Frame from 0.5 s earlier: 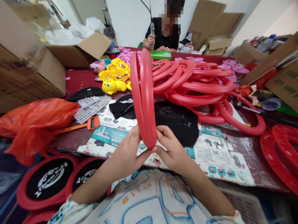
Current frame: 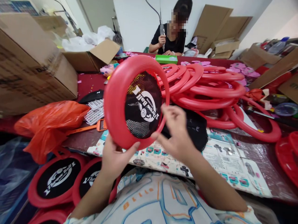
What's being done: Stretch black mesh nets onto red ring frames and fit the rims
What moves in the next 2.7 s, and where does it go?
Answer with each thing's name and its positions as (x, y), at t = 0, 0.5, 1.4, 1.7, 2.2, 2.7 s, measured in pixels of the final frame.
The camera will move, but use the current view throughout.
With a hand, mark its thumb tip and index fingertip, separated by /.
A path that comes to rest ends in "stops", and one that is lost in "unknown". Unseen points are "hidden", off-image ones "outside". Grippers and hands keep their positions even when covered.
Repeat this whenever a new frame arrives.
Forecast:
red ring frame with black mesh net: (137, 101) (140, 123) (162, 122) (168, 124) (170, 118) (150, 101)
left hand: (138, 141)/(125, 130) (116, 157)/(107, 145) (135, 131)/(129, 124) (141, 135)/(134, 125) (146, 152)/(132, 131) (155, 147)/(142, 129)
right hand: (152, 133)/(159, 106) (177, 118)/(177, 114) (187, 119)/(189, 116) (192, 121)/(195, 114) (182, 99)/(191, 90) (135, 147)/(139, 130)

